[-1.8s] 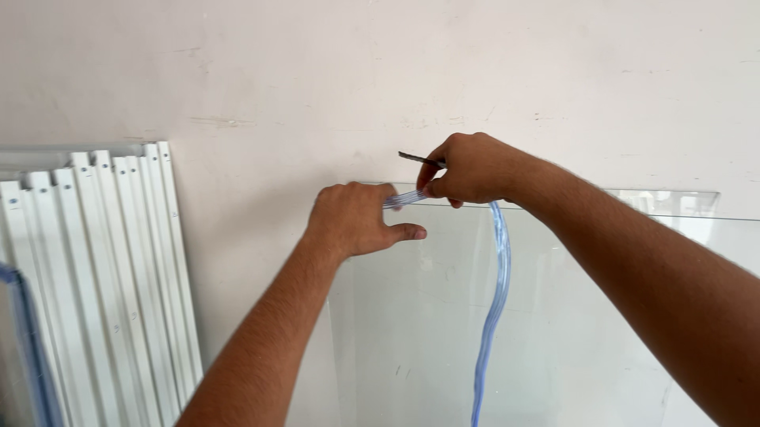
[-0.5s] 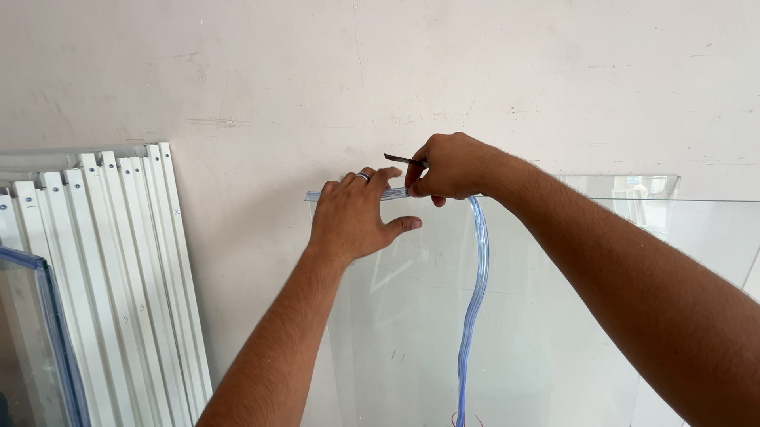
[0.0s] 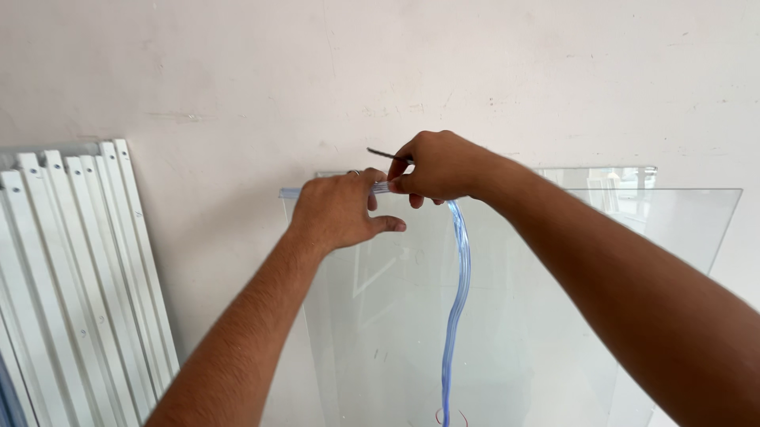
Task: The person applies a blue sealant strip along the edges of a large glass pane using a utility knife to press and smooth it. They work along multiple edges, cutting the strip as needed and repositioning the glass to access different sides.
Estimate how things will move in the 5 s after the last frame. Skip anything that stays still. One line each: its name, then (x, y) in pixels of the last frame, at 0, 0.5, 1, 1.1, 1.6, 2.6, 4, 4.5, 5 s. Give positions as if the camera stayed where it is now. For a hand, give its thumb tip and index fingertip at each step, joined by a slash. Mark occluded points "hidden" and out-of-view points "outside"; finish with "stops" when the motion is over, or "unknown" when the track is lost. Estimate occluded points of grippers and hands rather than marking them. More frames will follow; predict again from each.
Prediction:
blue sealant strip: (460, 228) (586, 180) (564, 204) (563, 205) (587, 196) (591, 199) (734, 195) (730, 213) (720, 214)
dark utility knife blade: (392, 155) (506, 89) (503, 121) (504, 124) (521, 114) (529, 125) (652, 118) (661, 136) (642, 145)
left hand: (406, 234)/(378, 183) (414, 243)/(372, 209) (403, 252)/(361, 231) (406, 256)/(365, 232) (445, 247)/(416, 192) (463, 229)/(431, 201) (517, 244)/(464, 207) (560, 243)/(512, 200) (618, 247)/(555, 199)
right hand: (396, 186)/(404, 190) (502, 137)/(508, 135) (514, 163)/(515, 159) (517, 163)/(517, 159) (520, 160)/(524, 159) (514, 164)/(524, 167) (625, 159)/(642, 160) (629, 180)/(649, 184) (620, 184)/(639, 185)

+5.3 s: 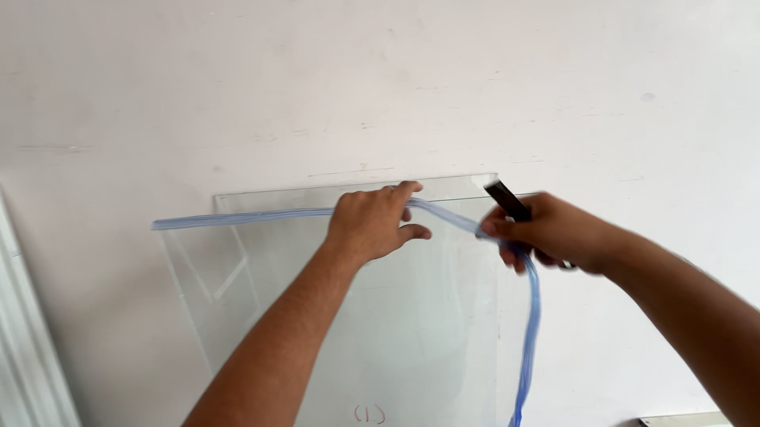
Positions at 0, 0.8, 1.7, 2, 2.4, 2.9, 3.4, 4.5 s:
blue sealant strip: (475, 228) (521, 169) (536, 190) (533, 192) (547, 198) (538, 194) (537, 197) (520, 208)
dark utility knife blade: (513, 206) (555, 121) (579, 155) (575, 161) (579, 171) (574, 171) (567, 186) (541, 204)
left hand: (433, 241)/(413, 192) (435, 248)/(410, 195) (501, 249)/(462, 216) (502, 246)/(469, 209) (563, 249)/(514, 215) (538, 244)/(504, 206) (538, 239)/(505, 211) (488, 244)/(442, 212)
right hand: (484, 227)/(492, 245) (535, 161)/(550, 163) (555, 186)/(561, 189) (556, 188)/(555, 189) (564, 192)/(557, 194) (571, 185)/(554, 188) (569, 197)/(551, 196) (576, 215)/(546, 205)

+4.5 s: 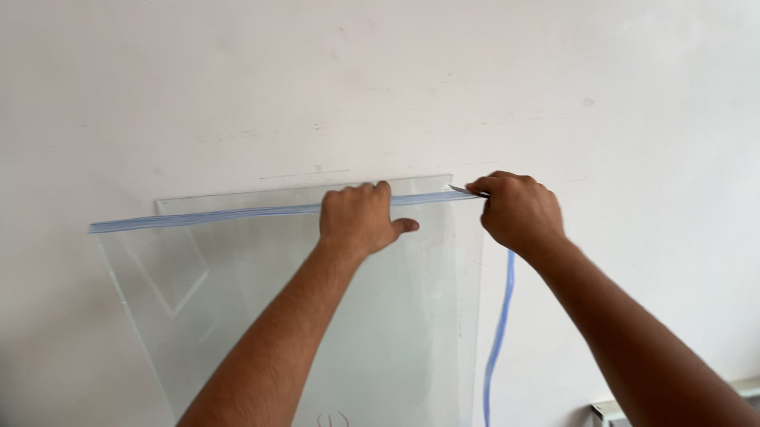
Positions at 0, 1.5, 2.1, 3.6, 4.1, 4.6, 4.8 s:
blue sealant strip: (451, 197) (418, 178) (389, 174) (373, 185) (371, 186) (384, 191) (358, 194)
dark utility knife blade: (470, 192) (343, 198) (268, 191) (205, 215) (201, 214) (261, 213) (407, 188)
left hand: (423, 233)/(380, 206) (312, 232)/(293, 178) (240, 225)/(207, 182) (154, 248)/(118, 208) (150, 257)/(114, 211) (135, 266)/(74, 223) (142, 240)/(96, 215)
right hand: (500, 200)/(475, 193) (377, 205)/(343, 184) (308, 200)/(277, 189) (253, 221)/(208, 204) (250, 220)/(207, 205) (290, 213)/(261, 202) (390, 192)/(383, 189)

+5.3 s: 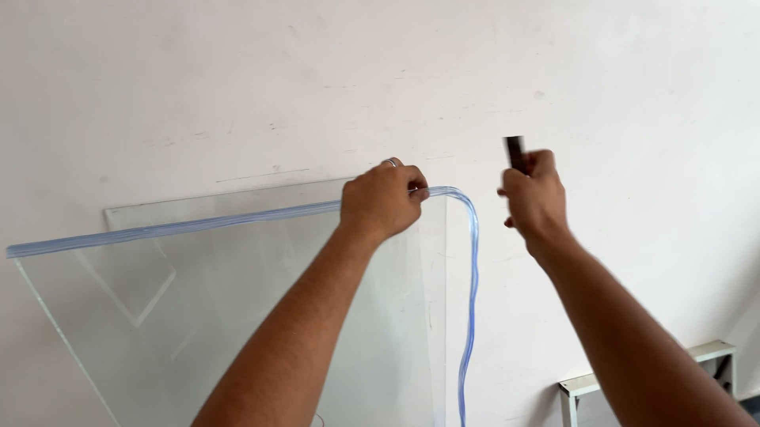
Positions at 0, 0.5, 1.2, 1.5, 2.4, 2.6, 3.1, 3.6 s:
dark utility knife blade: (515, 157) (464, 174) (442, 166) (460, 161) (443, 198) (436, 180) (444, 181) (430, 178)
right hand: (506, 184)/(510, 169) (483, 194)/(477, 183) (453, 190)/(456, 187) (475, 187)/(477, 180) (449, 218)/(451, 221) (447, 202)/(449, 213) (457, 190)/(457, 197) (444, 184)/(450, 195)

